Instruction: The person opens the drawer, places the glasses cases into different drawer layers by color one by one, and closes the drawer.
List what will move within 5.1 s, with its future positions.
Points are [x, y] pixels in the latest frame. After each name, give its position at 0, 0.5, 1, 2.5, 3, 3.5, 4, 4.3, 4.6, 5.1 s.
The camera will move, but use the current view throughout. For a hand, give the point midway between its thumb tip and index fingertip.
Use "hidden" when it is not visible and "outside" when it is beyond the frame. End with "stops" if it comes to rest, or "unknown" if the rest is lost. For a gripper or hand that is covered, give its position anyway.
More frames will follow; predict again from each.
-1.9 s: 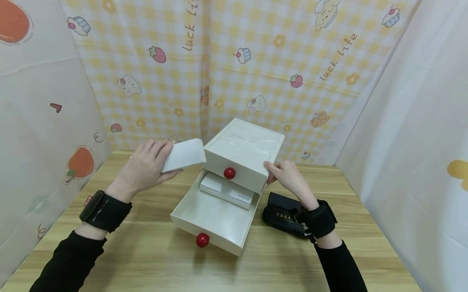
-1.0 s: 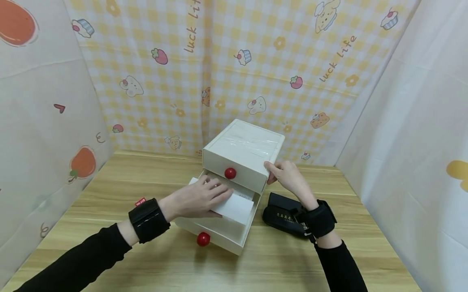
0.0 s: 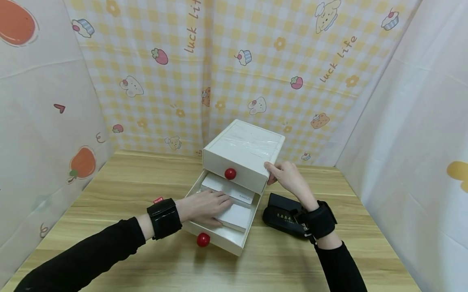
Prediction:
cream drawer with red knob: [216, 216] [216, 216] [217, 215] [223, 204] [229, 193] [232, 189] stops
left hand: [226, 215] [220, 216] [210, 252] [215, 219] [225, 199] [228, 194] [229, 193] [229, 193] [226, 185] [205, 143]

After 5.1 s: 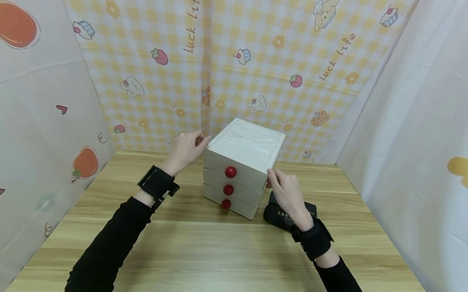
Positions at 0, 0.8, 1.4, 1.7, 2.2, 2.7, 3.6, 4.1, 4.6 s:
cream drawer with red knob: [230, 202] [228, 201] [229, 201] [229, 202] [229, 202] [223, 203] [213, 221] stops
left hand: [205, 141] [207, 151] [208, 149] stops
right hand: [266, 178] [226, 208] [225, 210] [225, 213] [224, 212] [220, 216] [200, 254] [197, 261] [252, 224]

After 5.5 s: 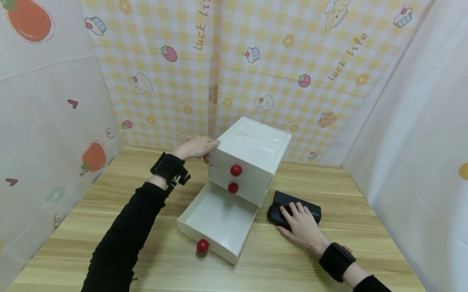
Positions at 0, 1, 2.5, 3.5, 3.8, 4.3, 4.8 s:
black oval glasses case with gold lettering: [289, 218] [286, 223] [223, 209] [228, 205] stops
right hand: [277, 219] [273, 221] [207, 210] [226, 209] [234, 211] [254, 216] [277, 202]

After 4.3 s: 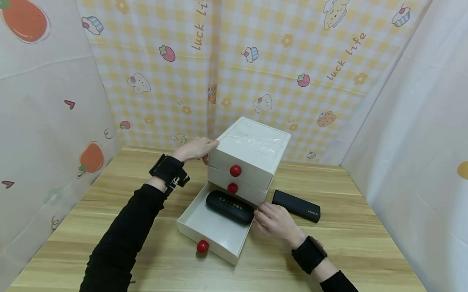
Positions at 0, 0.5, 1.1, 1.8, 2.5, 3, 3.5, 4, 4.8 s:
black rectangular glasses case: [297, 206] [296, 205] [294, 205] [293, 211] [276, 224] [250, 227] [227, 219] [218, 218] [215, 222]
right hand: [253, 217] [277, 202] [284, 204] [284, 212] [268, 229] [241, 232] [216, 222] [205, 217] [199, 222]

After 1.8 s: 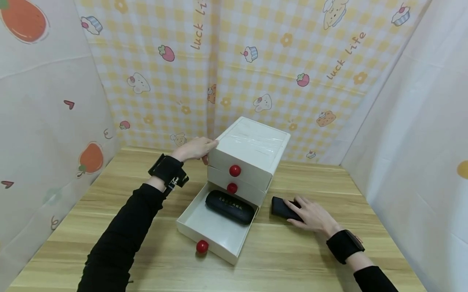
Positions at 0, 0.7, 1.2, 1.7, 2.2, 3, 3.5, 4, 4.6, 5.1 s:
black rectangular glasses case: [292, 211] [275, 224] [249, 227] [226, 219] [218, 218] [214, 222] [215, 221] [219, 217] stops
right hand: [284, 211] [267, 229] [240, 232] [216, 222] [204, 217] [198, 221] [199, 221] [187, 245] [192, 253] [193, 248]

